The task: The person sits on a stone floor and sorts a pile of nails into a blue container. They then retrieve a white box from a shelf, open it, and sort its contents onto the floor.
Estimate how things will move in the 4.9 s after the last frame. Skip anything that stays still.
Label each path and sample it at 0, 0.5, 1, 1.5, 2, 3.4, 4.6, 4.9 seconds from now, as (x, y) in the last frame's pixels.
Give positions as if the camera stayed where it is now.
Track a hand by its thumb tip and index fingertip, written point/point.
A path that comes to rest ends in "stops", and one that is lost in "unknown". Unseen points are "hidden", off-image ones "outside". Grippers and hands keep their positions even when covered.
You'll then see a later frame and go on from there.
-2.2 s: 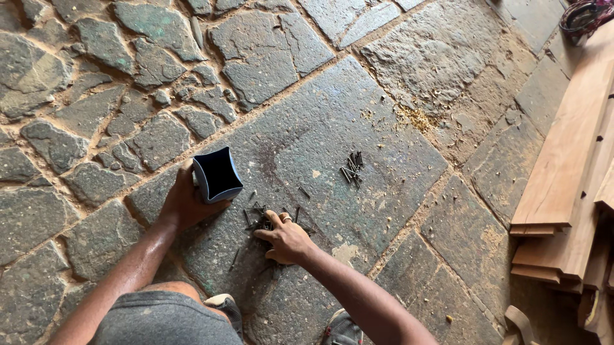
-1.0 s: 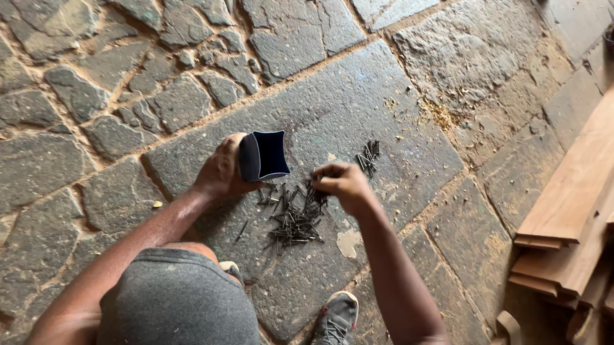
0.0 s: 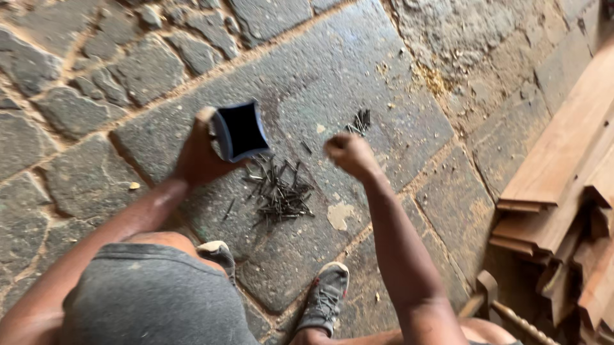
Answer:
blue open-top box: (240, 131) (203, 121) (202, 120) (205, 120) (208, 120) (208, 118) (238, 132) (232, 132)
large bunch of dark nails: (280, 192) (280, 192) (266, 194) (274, 198) (283, 189) (264, 187) (279, 190) (275, 191)
left hand: (249, 163)/(223, 110) (219, 156)/(189, 105) (218, 156)/(189, 106) (219, 156)/(189, 103) (222, 156)/(186, 100) (221, 155)/(188, 99) (242, 166)/(221, 111) (239, 167)/(217, 111)
right hand: (326, 149)/(325, 151) (302, 162)/(306, 155) (255, 167)/(255, 151) (272, 179)/(274, 171) (236, 219)/(226, 215) (284, 195)/(279, 179) (316, 141)/(316, 148) (295, 165)/(300, 164)

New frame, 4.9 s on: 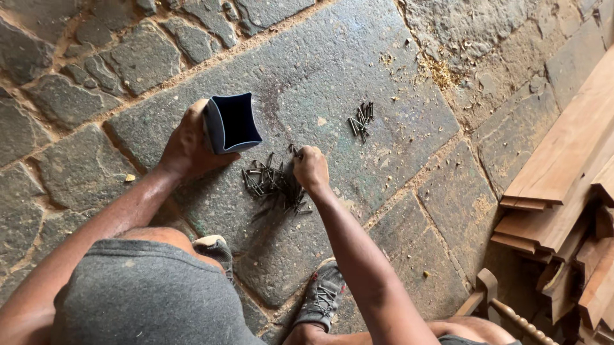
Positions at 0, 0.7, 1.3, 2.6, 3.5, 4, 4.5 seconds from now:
blue open-top box: (231, 124) (232, 124) (238, 125) (232, 123) (232, 124) (236, 123) (258, 130)
large bunch of dark nails: (274, 184) (276, 185) (277, 187) (261, 183) (270, 181) (270, 186) (287, 190)
left hand: (238, 159)/(215, 102) (237, 157)/(216, 103) (240, 160)/(219, 102) (239, 158)/(215, 101) (237, 161)/(213, 102) (239, 159)/(217, 102) (255, 157)/(233, 104)
right hand: (295, 158)/(300, 157) (289, 146)/(283, 146) (268, 114)/(271, 104) (253, 210)/(247, 175) (265, 204)/(257, 187) (273, 191)/(264, 186) (302, 145)/(301, 139)

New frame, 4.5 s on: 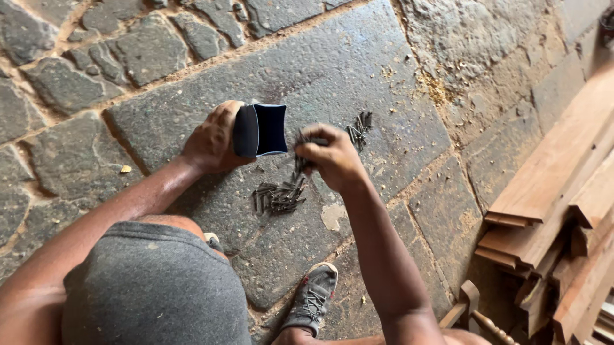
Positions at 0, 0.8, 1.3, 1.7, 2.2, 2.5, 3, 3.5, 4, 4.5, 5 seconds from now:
blue open-top box: (260, 130) (239, 124) stops
large bunch of dark nails: (283, 193) (279, 195) (279, 195) (274, 197) (268, 196) (267, 194) (277, 194) (277, 194) (283, 194) (281, 193) (276, 196)
left hand: (253, 157)/(235, 103) (241, 159)/(223, 99) (212, 174)/(210, 156) (212, 184)/(219, 172) (217, 187)/(225, 177) (226, 186)/(230, 184) (232, 117)/(241, 117) (203, 80)/(206, 79) (269, 204)/(275, 170) (263, 191)/(261, 190) (264, 192)/(261, 185)
right hand: (303, 149)/(302, 143) (308, 140)/(305, 133) (308, 163)/(306, 152) (293, 185)/(288, 183) (278, 217)/(267, 187) (280, 197)/(274, 186) (299, 175)/(296, 167) (261, 107)/(269, 96) (301, 187)/(294, 187) (287, 201)/(285, 187) (281, 200)/(281, 194)

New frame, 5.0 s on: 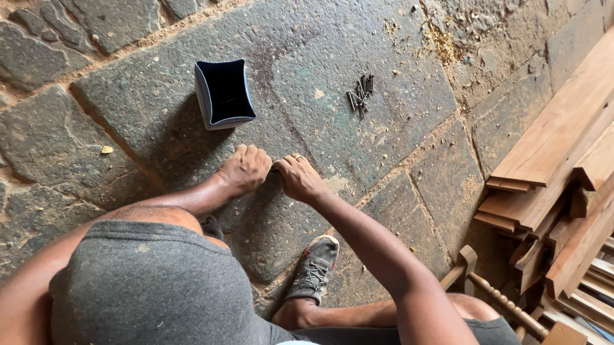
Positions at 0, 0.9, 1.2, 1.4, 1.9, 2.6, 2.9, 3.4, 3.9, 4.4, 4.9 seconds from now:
large bunch of dark nails: (273, 170) (273, 179) (273, 179) (278, 176) (290, 182) (251, 160) (249, 160) (259, 156) (250, 138) (239, 114) (224, 83)
left hand: (260, 165)/(257, 158) (216, 92)/(226, 77) (255, 136)/(252, 141) (254, 162)/(271, 161) (248, 181)/(247, 174) (245, 182)/(244, 177) (228, 158)/(229, 154) (243, 166)/(240, 168) (229, 170)/(223, 167) (223, 171)/(218, 164) (221, 96)/(207, 93)
right hand: (279, 173)/(278, 166) (257, 101)/(257, 90) (293, 121)/(299, 134) (283, 164)/(292, 164) (295, 164)/(297, 159) (303, 185)/(303, 192) (304, 181)/(304, 183) (298, 198)/(297, 195) (256, 150)/(259, 148) (246, 154)/(249, 149) (267, 99)/(268, 110)

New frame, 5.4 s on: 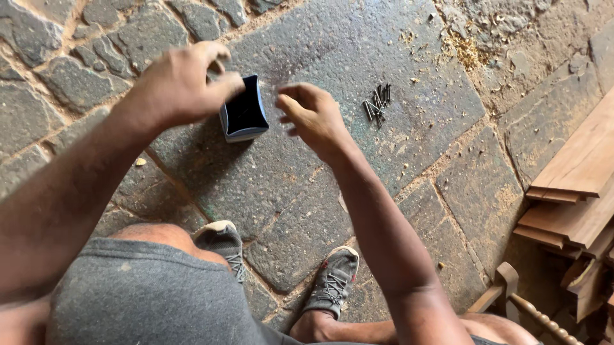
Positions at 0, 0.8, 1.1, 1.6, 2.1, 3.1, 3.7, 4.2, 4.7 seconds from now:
blue open-top box: (244, 110) (241, 119) (261, 143) outside outside hidden hidden hidden hidden
left hand: (237, 94)/(215, 62) (240, 148)/(234, 95) (248, 168)/(260, 99) outside unknown
right hand: (282, 99)/(278, 93) (398, 226)/(402, 190) (372, 254)/(370, 220) outside outside unknown

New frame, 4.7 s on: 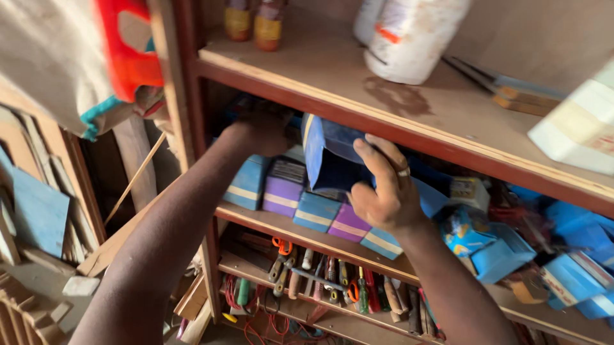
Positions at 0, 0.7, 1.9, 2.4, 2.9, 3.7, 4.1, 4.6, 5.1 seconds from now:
left hand: (297, 140)/(292, 105) (281, 157)/(281, 133) (291, 148)/(291, 122) (300, 143)/(297, 106) (298, 147)/(295, 109) (298, 148)/(294, 123) (298, 148)/(295, 133) (295, 152)/(293, 132) (296, 155)/(296, 123)
right hand: (357, 174)/(373, 191) (281, 113)/(286, 94) (340, 68)/(350, 52) (361, 66)/(372, 49) (364, 68)/(374, 50) (365, 72)/(375, 53) (363, 81)/(372, 60) (386, 106)/(395, 82) (394, 102)/(400, 77)

